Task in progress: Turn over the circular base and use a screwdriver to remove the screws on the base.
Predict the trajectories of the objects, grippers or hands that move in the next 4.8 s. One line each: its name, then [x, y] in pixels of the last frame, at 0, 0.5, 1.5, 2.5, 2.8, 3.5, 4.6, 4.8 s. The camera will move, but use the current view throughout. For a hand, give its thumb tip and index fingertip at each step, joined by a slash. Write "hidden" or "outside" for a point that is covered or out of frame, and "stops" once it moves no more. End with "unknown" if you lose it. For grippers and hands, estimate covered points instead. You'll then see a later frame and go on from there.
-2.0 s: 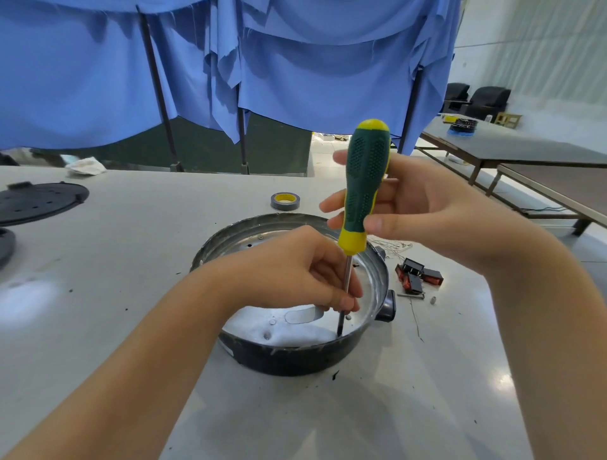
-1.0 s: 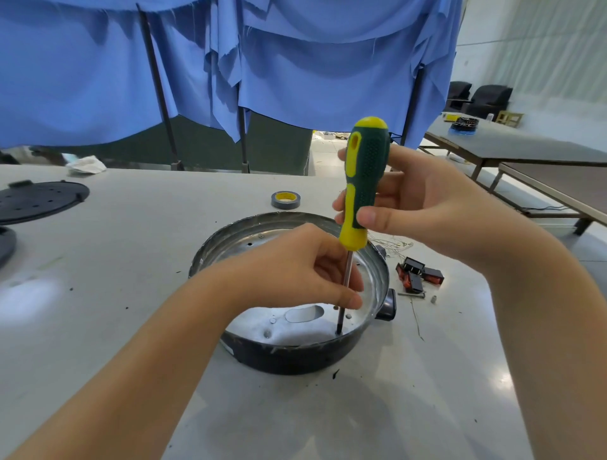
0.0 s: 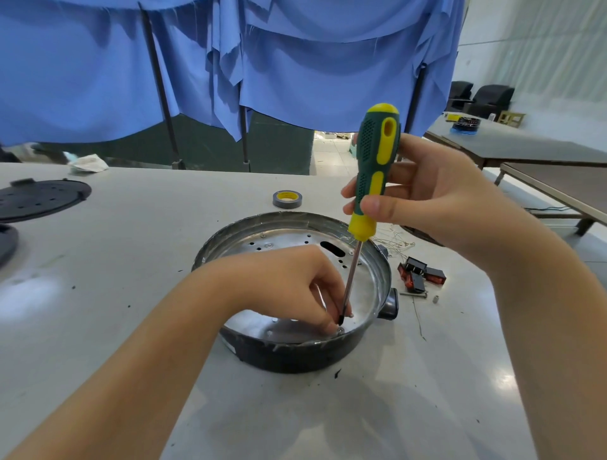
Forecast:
green and yellow screwdriver: [365, 217] [381, 208] [374, 216] [373, 217] [370, 217] [440, 199] [450, 267] [446, 277]
long silver screw: [340, 330] [344, 331] hidden hidden [341, 331] [367, 249] hidden hidden
left hand: [341, 327]/[351, 321] [342, 322]/[353, 330] [348, 323]/[339, 325] [351, 320]/[337, 325] [355, 309]/[343, 316] [339, 250]/[349, 246] [372, 344]/[354, 325] [367, 347]/[348, 327]
right hand: [365, 208]/[350, 155] [380, 190]/[371, 142] [359, 205]/[360, 151] [361, 208]/[355, 159] [359, 206]/[354, 162] [371, 193]/[380, 185] [416, 285]/[413, 271] [412, 297]/[410, 281]

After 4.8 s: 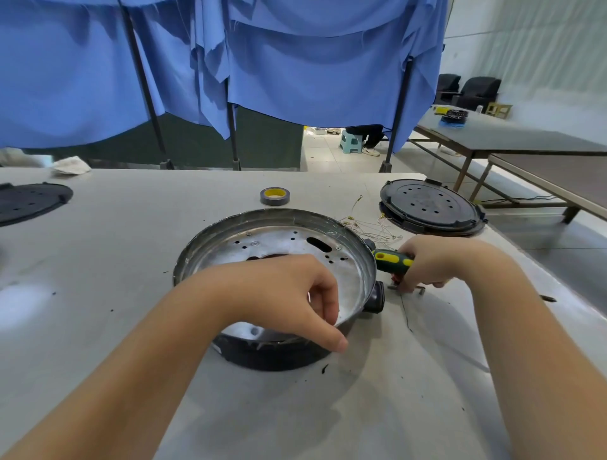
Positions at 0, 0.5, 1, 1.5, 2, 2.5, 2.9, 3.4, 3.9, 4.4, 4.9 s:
green and yellow screwdriver: [432, 268] [430, 270] [431, 247] [425, 251] [426, 238] [414, 248] [401, 247] [420, 263] [392, 251] [397, 252] [415, 245]
round black base with metal plate: [275, 285] [275, 285] [273, 281] [263, 260] [260, 257] [269, 273] [285, 287] [270, 292] [275, 281] [276, 283] [267, 286]
left hand: [351, 342]/[333, 323] [346, 356]/[320, 329] [313, 318]/[308, 313] [323, 268]/[303, 272] [307, 264]/[291, 261] [316, 324]/[297, 298] [318, 363]/[313, 334] [367, 339]/[348, 309] [326, 325]/[347, 319] [344, 341]/[341, 312] [326, 337]/[314, 328]
right hand: [399, 290]/[397, 274] [392, 293]/[400, 275] [380, 264]/[391, 248] [365, 253]/[377, 244] [358, 231]/[369, 228] [365, 232]/[368, 230] [366, 244]/[369, 241] [363, 270]/[372, 266] [348, 254]/[362, 249] [353, 259]/[366, 252] [347, 248]/[363, 240]

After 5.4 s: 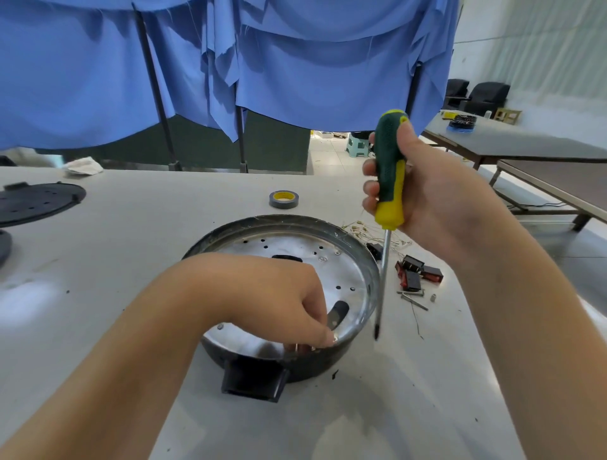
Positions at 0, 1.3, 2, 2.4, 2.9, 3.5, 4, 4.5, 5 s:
green and yellow screwdriver: [389, 218] [351, 235] [351, 238] [348, 239] [352, 240] [348, 236] [353, 238] [361, 245] [370, 237]
round black base with metal plate: [282, 294] [279, 294] [278, 294] [278, 294] [256, 307] stops
left hand: [338, 334]/[318, 353] [321, 341]/[328, 325] [321, 340]/[331, 324] [321, 338]/[332, 323] [317, 340]/[321, 322] [361, 357]/[330, 289] [342, 374]/[317, 306] [338, 372]/[315, 311] [337, 371]/[317, 309]
right hand: [393, 124]/[360, 144] [341, 173]/[350, 154] [313, 166]/[372, 151] [317, 183]/[332, 150] [338, 192]/[331, 151] [321, 175]/[338, 141] [331, 172]/[343, 138] [343, 166]/[363, 175] [365, 129]/[369, 175]

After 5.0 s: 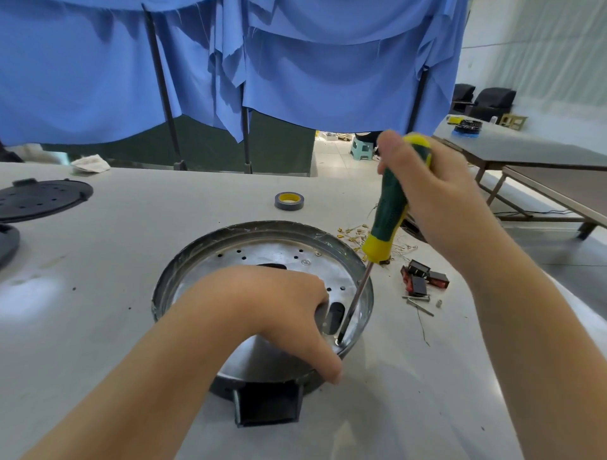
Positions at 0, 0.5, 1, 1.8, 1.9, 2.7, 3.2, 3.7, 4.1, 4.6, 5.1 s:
green and yellow screwdriver: [379, 242] [366, 242] [354, 238] [364, 241] [366, 241] [394, 248] [385, 244] [365, 242] stops
left hand: [343, 375]/[323, 312] [343, 374]/[325, 318] [344, 374]/[327, 317] [343, 373]/[330, 313] [343, 373]/[328, 313] [344, 376]/[325, 320] [359, 359]/[341, 291] [354, 299]/[369, 289] [366, 297]/[368, 284] [368, 302]/[364, 288] [369, 305]/[356, 293]
right hand: [378, 134]/[380, 179] [381, 161]/[380, 153] [384, 146]/[350, 126] [385, 164]/[365, 134] [367, 157]/[368, 139] [412, 139]/[421, 154] [405, 111]/[383, 166] [402, 127]/[368, 142] [416, 122]/[364, 143] [371, 188]/[360, 121] [350, 195]/[345, 149]

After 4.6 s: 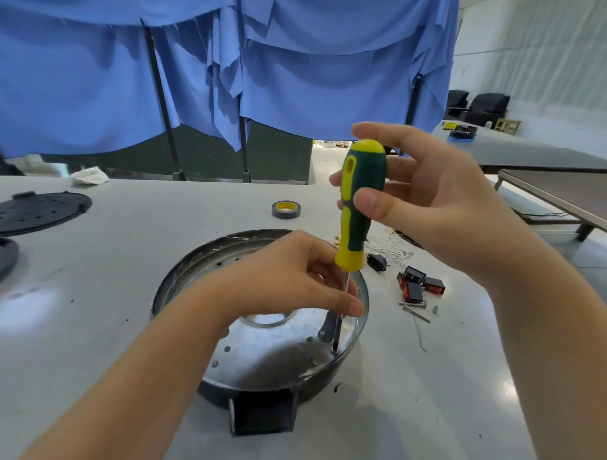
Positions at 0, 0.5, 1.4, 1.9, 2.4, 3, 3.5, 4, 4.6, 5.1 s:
left hand: [362, 310]/[358, 296] [363, 312]/[350, 301] [363, 315]/[351, 302] [353, 314]/[356, 303] [352, 313]/[360, 298] [358, 308]/[352, 299] [360, 308]/[342, 302] [353, 316]/[353, 308] [350, 307]/[359, 303] [362, 309]/[346, 302]
right hand: [360, 199]/[349, 135] [339, 206]/[335, 161] [350, 228]/[337, 171] [352, 237]/[331, 171] [365, 240]/[339, 185] [357, 245]/[332, 190] [336, 244]/[328, 200] [361, 247]/[333, 179] [356, 247]/[338, 169] [350, 245]/[331, 172]

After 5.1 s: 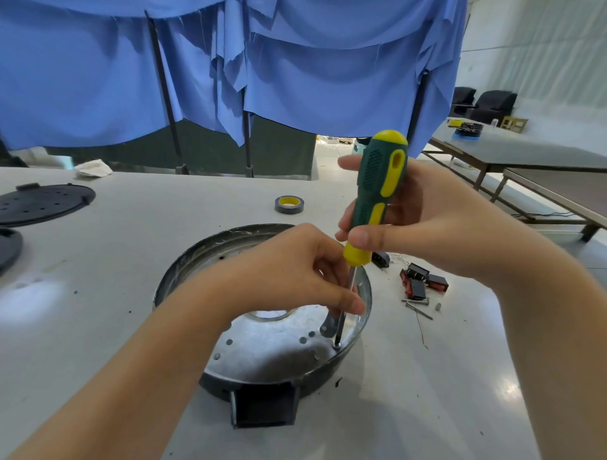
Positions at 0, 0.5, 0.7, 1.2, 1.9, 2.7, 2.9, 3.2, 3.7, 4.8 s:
green and yellow screwdriver: [360, 244] [362, 246] [353, 243] [355, 239] [337, 207] [326, 208] [316, 202] stops
left hand: [365, 304]/[349, 298] [365, 299]/[364, 292] [366, 298]/[353, 288] [365, 291]/[365, 283] [343, 236]/[346, 235] [336, 230]/[337, 232] [328, 221]/[330, 224] stops
right hand: [355, 239]/[337, 165] [351, 242]/[337, 166] [350, 239]/[341, 173] [353, 222]/[346, 160] [345, 220]/[347, 184] [320, 334]/[326, 324] [321, 332]/[323, 320] [319, 336]/[324, 323] [316, 337]/[327, 322] [319, 339]/[331, 320]

